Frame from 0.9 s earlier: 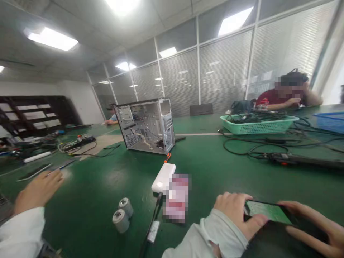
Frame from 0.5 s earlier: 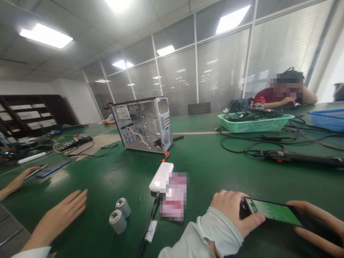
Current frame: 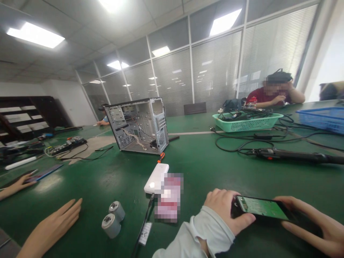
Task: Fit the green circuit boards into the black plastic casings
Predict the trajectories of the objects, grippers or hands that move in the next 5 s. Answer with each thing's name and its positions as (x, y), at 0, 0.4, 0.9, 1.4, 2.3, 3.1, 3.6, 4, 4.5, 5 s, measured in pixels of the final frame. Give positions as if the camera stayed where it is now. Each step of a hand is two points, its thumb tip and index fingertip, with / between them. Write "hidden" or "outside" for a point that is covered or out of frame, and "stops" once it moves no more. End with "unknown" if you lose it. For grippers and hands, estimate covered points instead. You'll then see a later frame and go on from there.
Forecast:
black plastic casing: (262, 210) (260, 210) (263, 211) (263, 211) (265, 212) (265, 214) (264, 214) (264, 215) (265, 216) (267, 219)
left hand: (257, 221)/(241, 198) (252, 218)/(240, 197) (250, 215)/(241, 196) (247, 208)/(242, 196) (246, 209)/(247, 200) (243, 204)/(246, 201) (248, 213)/(243, 200) (247, 212)/(242, 201) (246, 212)/(242, 202) (249, 205)/(246, 197)

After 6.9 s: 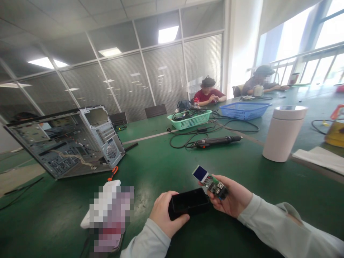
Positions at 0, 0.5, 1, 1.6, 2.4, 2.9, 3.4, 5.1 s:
black plastic casing: (190, 203) (186, 200) (173, 188) (168, 181) (202, 199) hidden hidden (327, 192)
green circuit board with display: (210, 182) (212, 182) (205, 184) (193, 192) (186, 193) (186, 193) (188, 199) hidden
left hand: (184, 216)/(180, 198) (178, 199)/(175, 193) (157, 183)/(161, 184) (161, 186)/(173, 188) (187, 211)/(179, 184) (194, 211)/(185, 184) (188, 201)/(186, 198) (163, 185)/(170, 192)
right hand: (209, 177)/(201, 184) (215, 179)/(208, 182) (208, 177)/(203, 177) (200, 195)/(193, 183) (202, 206)/(198, 186) unknown

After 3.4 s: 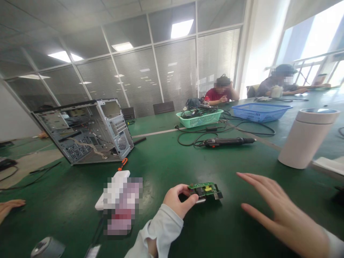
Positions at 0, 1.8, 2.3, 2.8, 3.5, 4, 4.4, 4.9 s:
green circuit board with display: (204, 191) hidden outside hidden hidden hidden hidden hidden
black plastic casing: hidden hidden hidden (266, 180) (189, 187) (202, 192) (198, 190) (198, 189)
green circuit board with display: hidden hidden hidden (265, 173) (187, 185) (190, 185) (193, 186) (196, 186)
left hand: (197, 196)/(194, 193) (172, 178)/(179, 185) (174, 179)/(181, 186) (174, 179)/(180, 186) (175, 182)/(179, 178) (188, 190)/(189, 191) (181, 183)/(186, 182) (187, 192)/(186, 184)

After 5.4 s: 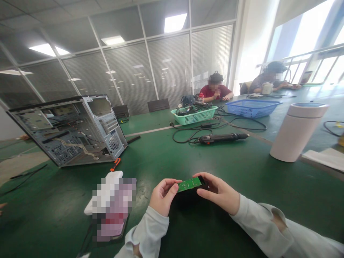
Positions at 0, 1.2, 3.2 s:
black plastic casing: (193, 193) (205, 208) outside
green circuit board with display: (188, 185) (181, 190) (175, 187)
left hand: (178, 184)/(178, 183) (172, 182)/(176, 193) (169, 179)/(178, 189)
right hand: (196, 191)/(193, 179) (198, 182)/(195, 185) (259, 188)/(251, 170)

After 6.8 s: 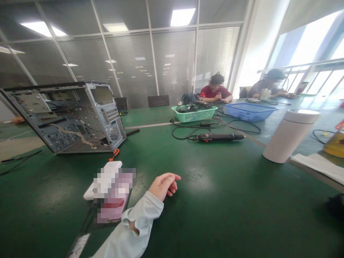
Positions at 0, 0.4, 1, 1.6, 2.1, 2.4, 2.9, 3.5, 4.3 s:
black plastic casing: hidden (251, 178) (185, 177) (189, 182) (187, 181) (190, 175) (190, 179) (195, 189) (198, 172)
green circuit board with display: hidden (249, 173) (185, 173) (185, 173) (184, 173) (188, 174) (186, 174) (186, 180) (165, 168)
left hand: (176, 175)/(180, 180) (175, 175)/(178, 176) (178, 182)/(174, 164) (171, 172)/(172, 187) (173, 174)/(175, 171) (180, 183)/(178, 173) (176, 174)/(177, 174) (177, 177)/(180, 176) (158, 164)/(171, 173)

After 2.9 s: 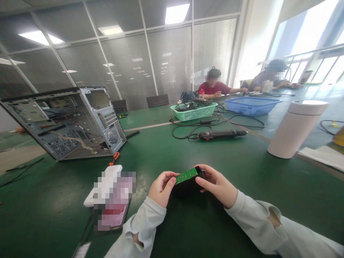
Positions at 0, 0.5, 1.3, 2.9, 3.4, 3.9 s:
black plastic casing: (189, 182) (195, 192) (198, 173) (236, 177) outside hidden
green circuit board with display: (186, 176) (187, 182) (165, 170) (161, 170) (162, 171) (176, 180)
left hand: (176, 177)/(177, 176) (177, 180)/(181, 178) (158, 167)/(172, 175) (156, 170)/(171, 170) (158, 169)/(173, 171) (169, 175)/(174, 182)
right hand: (195, 179)/(194, 169) (194, 176)/(193, 177) (204, 166)/(199, 174) (243, 182)/(242, 172) unknown

